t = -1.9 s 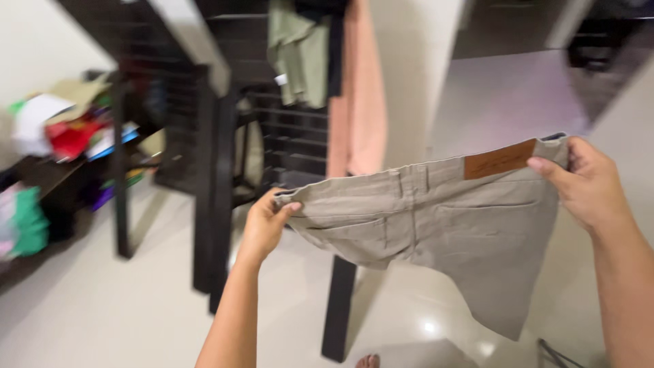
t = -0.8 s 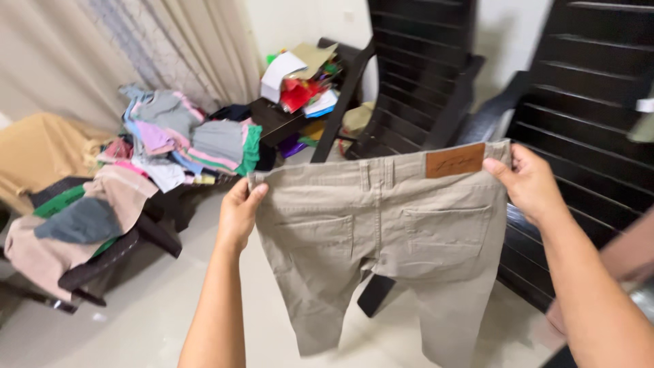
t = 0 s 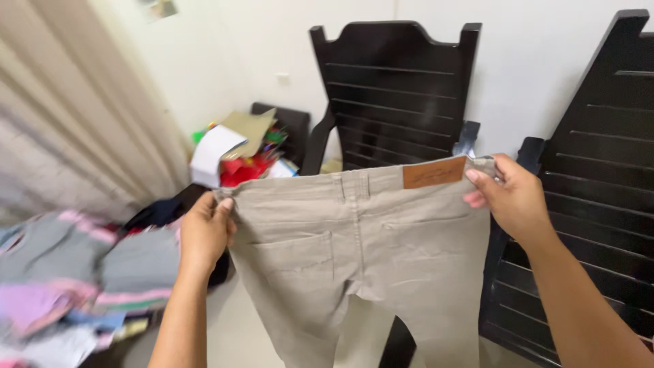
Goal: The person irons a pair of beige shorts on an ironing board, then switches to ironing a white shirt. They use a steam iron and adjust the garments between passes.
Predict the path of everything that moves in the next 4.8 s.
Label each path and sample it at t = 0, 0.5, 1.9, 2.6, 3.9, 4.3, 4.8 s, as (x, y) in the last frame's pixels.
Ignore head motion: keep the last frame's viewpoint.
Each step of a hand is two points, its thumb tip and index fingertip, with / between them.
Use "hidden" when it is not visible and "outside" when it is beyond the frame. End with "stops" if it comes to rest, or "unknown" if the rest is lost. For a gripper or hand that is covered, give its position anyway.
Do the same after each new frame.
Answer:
beige shorts with brown patch: (358, 261) (450, 113) hidden hidden hidden hidden hidden
left hand: (230, 203)/(230, 209) outside outside unknown
right hand: (470, 173)/(472, 173) outside outside unknown

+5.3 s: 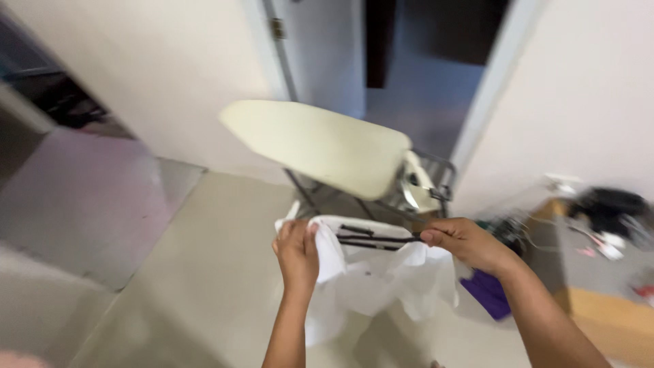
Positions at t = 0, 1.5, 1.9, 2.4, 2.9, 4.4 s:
white collared shirt: (368, 281) (222, 151) (206, 116) (247, 164) (268, 175) (259, 178)
black clothes hanger: (376, 240) (230, 149) (205, 173) stops
left hand: (318, 229)/(316, 230) (183, 87)/(189, 83) (182, 81)/(187, 70) (226, 121)/(229, 120) (252, 127)/(253, 133) (222, 105)/(230, 121)
right hand: (421, 233)/(430, 245) (255, 139)/(270, 141) (221, 120)/(214, 115) (250, 133)/(244, 134) (259, 125)/(263, 130) (298, 169)/(302, 166)

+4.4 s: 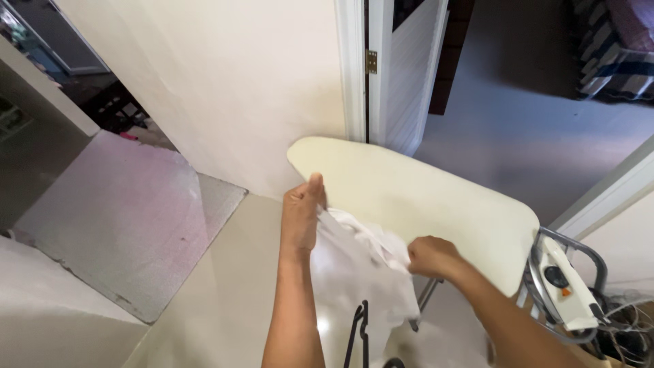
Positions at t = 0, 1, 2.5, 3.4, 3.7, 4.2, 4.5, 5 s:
white collared shirt: (360, 271) (363, 239) (361, 256) (363, 254) (368, 258) (365, 287) (374, 276) (356, 244)
left hand: (326, 180)/(332, 199) (318, 201)/(308, 188) (359, 211)/(358, 230) (357, 215)/(355, 231) (357, 220)/(364, 228) (362, 246)/(361, 220) (330, 233)/(327, 220) (297, 201)/(292, 200)
right hand: (396, 247)/(399, 240) (348, 194)/(353, 187) (369, 222)/(369, 219) (367, 218)/(366, 225) (372, 232)/(380, 235) (365, 242)/(359, 217) (397, 237)/(399, 229) (460, 240)/(465, 236)

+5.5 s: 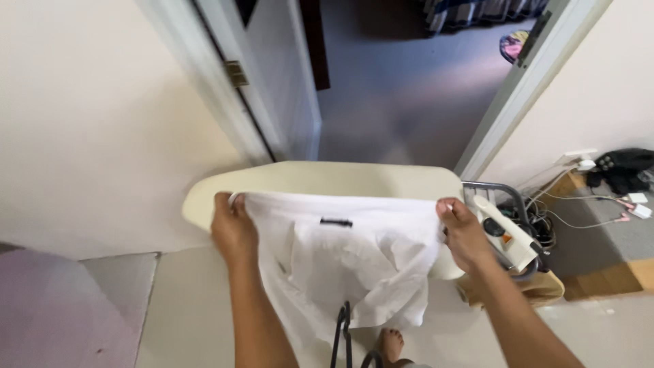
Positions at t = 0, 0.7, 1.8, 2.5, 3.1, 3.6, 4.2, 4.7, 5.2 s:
white collared shirt: (342, 264) (360, 215) (362, 242) (363, 240) (362, 239) (363, 240) (361, 230) (366, 235) (351, 248)
left hand: (240, 198)/(236, 203) (304, 164)/(288, 145) (354, 304)/(345, 301) (353, 294)/(351, 292) (355, 286)/(351, 297) (328, 313)/(326, 313) (299, 197)/(293, 206) (299, 207)/(299, 209) (259, 221)/(263, 212)
right hand: (441, 204)/(436, 210) (428, 152)/(437, 142) (368, 293)/(365, 300) (363, 292)/(365, 298) (358, 298)/(361, 300) (391, 308)/(395, 311) (426, 187)/(443, 182) (440, 192)/(435, 196) (464, 229)/(472, 226)

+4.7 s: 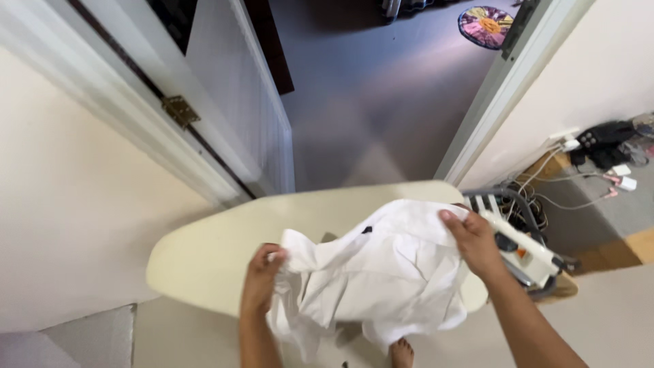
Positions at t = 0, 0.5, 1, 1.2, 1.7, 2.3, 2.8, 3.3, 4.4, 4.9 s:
white collared shirt: (368, 276) (357, 302) (356, 284) (365, 279) (367, 277) (371, 283) (364, 295) (357, 291) (371, 283) (363, 287)
black clothes hanger: outside outside outside (345, 328) (339, 343) stops
cream clothes iron: (519, 251) (519, 251) (519, 251) (519, 251) (519, 251) (438, 216) (343, 247) (341, 245) (402, 247) (362, 247)
left hand: (284, 254)/(284, 253) (241, 291)/(244, 276) (281, 250)/(276, 250) (285, 250)/(279, 249) (282, 241)/(278, 245) (283, 241)/(279, 247) (282, 241)/(281, 247) (281, 258)/(275, 254) (288, 253)/(282, 248) (294, 261)/(279, 246)
right hand: (442, 216)/(436, 219) (479, 260)/(485, 253) (410, 257)/(404, 226) (387, 333)/(362, 321) (440, 221)/(447, 200) (430, 225)/(433, 199) (336, 253)/(340, 231) (336, 253)/(339, 232) (395, 248)/(402, 226) (365, 253)/(371, 234)

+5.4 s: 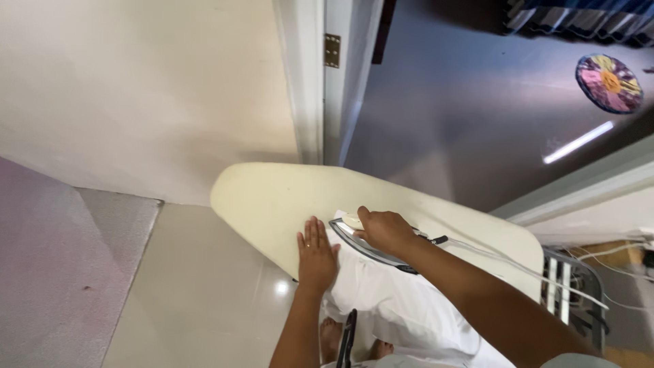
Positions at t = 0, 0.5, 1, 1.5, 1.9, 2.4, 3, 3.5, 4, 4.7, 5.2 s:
white collared shirt: (399, 296) (399, 296) (399, 296) (399, 296) (399, 296) (396, 285) (459, 289) outside (511, 259) (438, 231) (389, 240)
cream clothes iron: (376, 241) (468, 278) (450, 273) (419, 257) (549, 310) (566, 320) (599, 329) stops
left hand: (336, 244)/(317, 221) (377, 257)/(363, 229) (332, 250)/(310, 229) (325, 249)/(301, 228) (342, 248)/(321, 223) (465, 276)/(470, 251) (505, 226)/(494, 224) (519, 6)/(486, 14) (597, 231)/(606, 231) (284, 170)/(288, 169) (265, 246)/(267, 245)
right hand: (357, 236)/(369, 222) (447, 271)/(460, 255) (430, 269)/(439, 252) (398, 252)/(405, 232) (530, 285)/(548, 274) (554, 290)/(576, 288) (462, 344)/(453, 302) outside (485, 206)/(484, 192) (579, 204)/(573, 192) (424, 295)/(426, 243)

